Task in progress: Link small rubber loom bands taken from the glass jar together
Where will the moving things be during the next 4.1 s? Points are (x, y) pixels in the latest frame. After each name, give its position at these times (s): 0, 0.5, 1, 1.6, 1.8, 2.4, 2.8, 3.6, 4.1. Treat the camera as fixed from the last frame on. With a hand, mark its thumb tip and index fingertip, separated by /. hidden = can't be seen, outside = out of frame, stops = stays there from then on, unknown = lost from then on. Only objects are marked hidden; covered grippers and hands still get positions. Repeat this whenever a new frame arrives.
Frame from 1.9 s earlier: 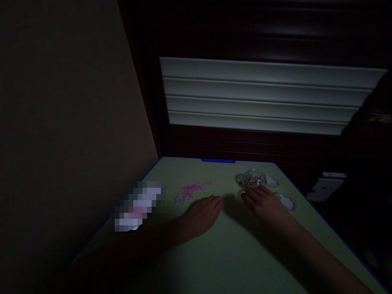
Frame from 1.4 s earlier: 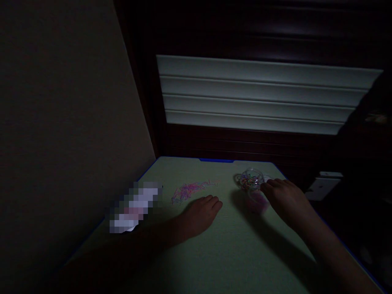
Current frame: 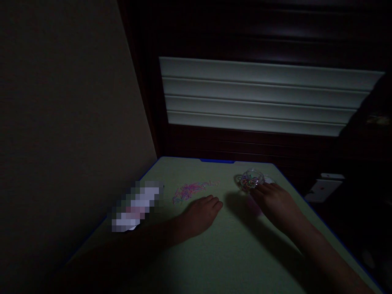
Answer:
left hand: (215, 210)/(219, 211) (215, 211)/(219, 211) (201, 196)/(205, 195) (191, 197)/(187, 195) (189, 195)/(188, 195) (189, 195)/(188, 196) (189, 195)/(190, 194) (189, 191)/(187, 194) (189, 189)/(187, 192)
right hand: (258, 196)/(251, 194) (233, 216)/(231, 217) (230, 216)/(224, 212) stops

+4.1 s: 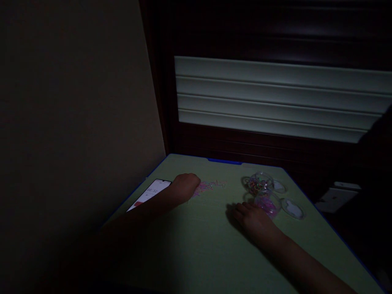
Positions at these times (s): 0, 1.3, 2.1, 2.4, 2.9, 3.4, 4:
small rubber loom band: hidden (220, 197) (229, 209) (230, 208) (250, 195) (266, 194) hidden
left hand: (197, 187)/(195, 190) (218, 199)/(215, 201) (225, 211)/(223, 212) stops
right hand: (237, 217)/(230, 212) (237, 217)/(232, 213) (234, 214)/(236, 214) (238, 214)/(236, 213) (257, 201)/(251, 195) (276, 198)/(270, 197) (268, 199)/(266, 197)

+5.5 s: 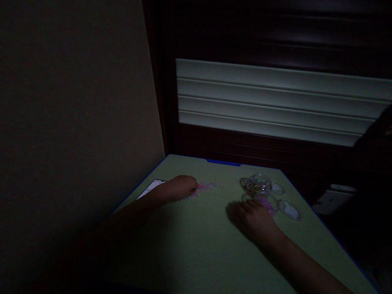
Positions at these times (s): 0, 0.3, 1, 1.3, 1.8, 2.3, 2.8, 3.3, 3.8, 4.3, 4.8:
small rubber loom band: hidden hidden hidden hidden (204, 186) (213, 195) (221, 202) (223, 205) (225, 207) (228, 204) (240, 202)
left hand: (193, 190)/(191, 194) (193, 191)/(191, 194) (194, 190)/(192, 193) (196, 189)/(193, 193) (202, 188)/(201, 193) (211, 196)/(213, 197) (220, 201)/(220, 202) (222, 202)/(222, 203) (225, 205)/(225, 206) stops
right hand: (237, 213)/(238, 214) (237, 213)/(238, 214) (237, 213)/(239, 214) (237, 213)/(238, 214) (238, 212)/(238, 214) (237, 213)/(238, 213) (239, 212)/(238, 213) (232, 215)/(233, 215) (230, 215)/(230, 215) (233, 216)/(229, 212) (244, 211)/(239, 205)

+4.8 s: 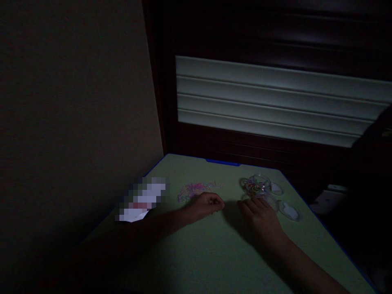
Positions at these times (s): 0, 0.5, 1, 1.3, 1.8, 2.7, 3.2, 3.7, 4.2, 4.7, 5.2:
small rubber loom band: (240, 203) (259, 192) (267, 194) (267, 194) hidden hidden hidden hidden hidden hidden hidden
left hand: (224, 206)/(224, 208) (223, 206)/(223, 207) (223, 206)/(223, 207) (223, 206)/(223, 207) (224, 206)/(223, 207) (205, 189)/(206, 192) (191, 189)/(190, 193) (194, 197)/(190, 197) (195, 190)/(191, 194) stops
right hand: (244, 212)/(239, 205) (267, 200)/(260, 193) (276, 201)/(271, 200) (277, 200)/(271, 200) (268, 200)/(262, 195) (236, 217)/(233, 215) (235, 216)/(232, 212) (235, 216)/(233, 213) stops

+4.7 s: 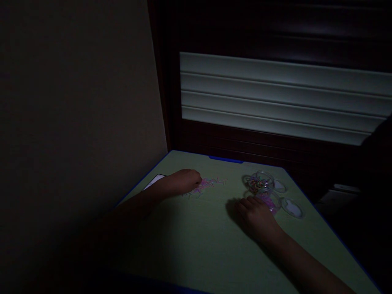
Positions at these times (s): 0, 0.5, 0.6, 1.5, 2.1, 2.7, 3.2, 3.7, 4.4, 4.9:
small rubber loom band: hidden hidden hidden (229, 200) (230, 203) (231, 202) (237, 202) (259, 190) (271, 191) hidden
left hand: (198, 185)/(195, 189) (197, 186)/(194, 189) (198, 186)/(195, 189) (222, 207)/(223, 207) stops
right hand: (238, 211)/(237, 210) (238, 211)/(237, 211) (238, 211)/(237, 210) (243, 205)/(238, 200) (238, 211)/(232, 204) (238, 212)/(236, 210) (241, 211)/(239, 211) (265, 197)/(261, 193) (278, 197)/(273, 196) (249, 211)/(244, 211)

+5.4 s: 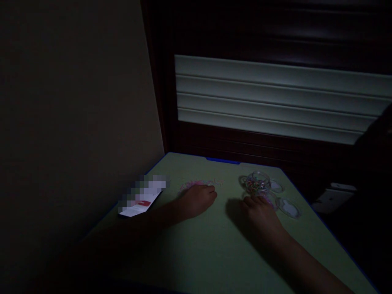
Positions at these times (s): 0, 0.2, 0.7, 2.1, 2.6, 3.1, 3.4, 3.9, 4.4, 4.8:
small rubber loom band: hidden hidden hidden hidden hidden (213, 191) (226, 200) (230, 204) (239, 201) (268, 191)
left hand: (214, 199)/(211, 200) (205, 191)/(202, 196) (193, 195)/(191, 198) (191, 200)/(191, 200) (189, 197)/(190, 200) (209, 197)/(207, 201) (224, 208)/(224, 209) stops
right hand: (247, 210)/(242, 210) (248, 210)/(242, 210) (248, 211)/(242, 209) (247, 210)/(242, 209) (247, 211)/(242, 209) (247, 210)/(242, 208) (245, 207)/(238, 202) (238, 212)/(237, 212) (245, 209)/(241, 208) (275, 198)/(270, 198)

